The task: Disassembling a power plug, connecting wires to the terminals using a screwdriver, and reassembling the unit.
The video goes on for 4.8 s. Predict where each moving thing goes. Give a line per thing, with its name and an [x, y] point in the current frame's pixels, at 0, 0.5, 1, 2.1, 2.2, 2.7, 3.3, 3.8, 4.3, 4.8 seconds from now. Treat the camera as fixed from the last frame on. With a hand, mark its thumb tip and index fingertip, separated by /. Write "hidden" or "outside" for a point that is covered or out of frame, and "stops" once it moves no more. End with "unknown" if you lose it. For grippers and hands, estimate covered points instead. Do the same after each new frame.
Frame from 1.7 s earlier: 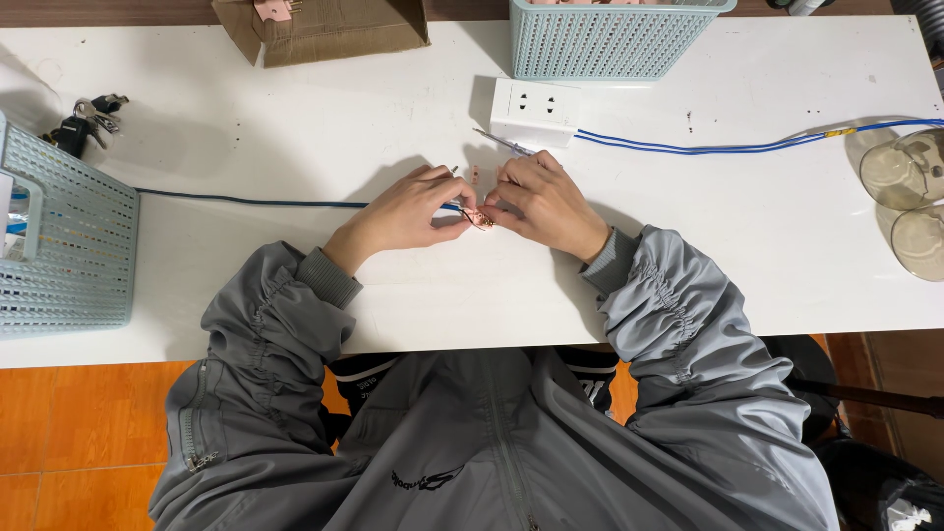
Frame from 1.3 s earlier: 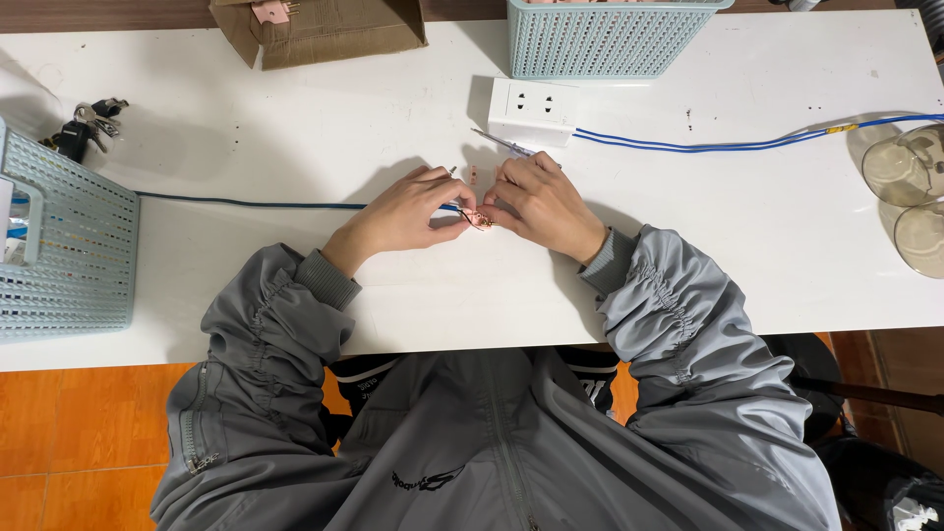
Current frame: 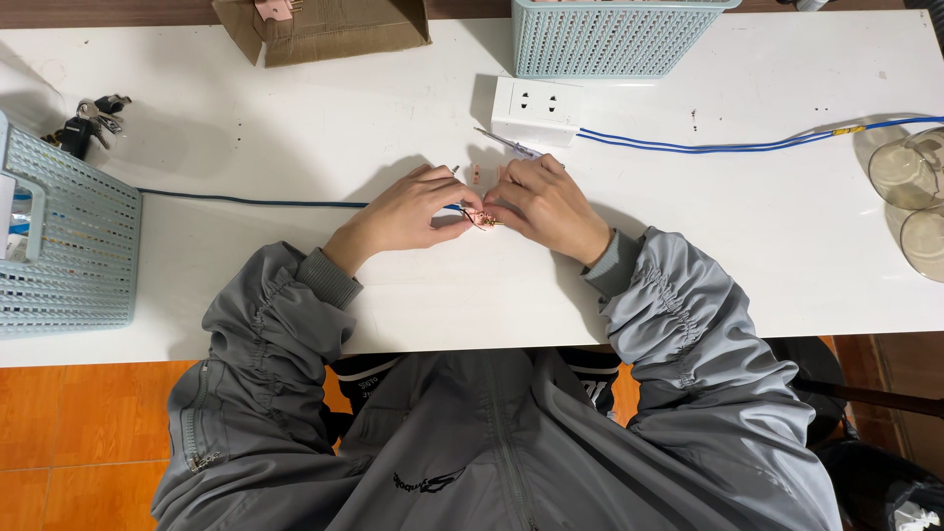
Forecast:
left hand: [471, 225]/[471, 211] [473, 227]/[468, 222] [476, 224]/[466, 220] [481, 203]/[476, 207] [480, 202]/[477, 208] [476, 212]/[471, 215] [473, 229]/[466, 222] [472, 222]/[468, 216] stops
right hand: [485, 209]/[495, 199] [495, 227]/[503, 215] [498, 226]/[504, 219] [488, 206]/[487, 201] [490, 206]/[486, 199] [491, 213]/[493, 208] stops

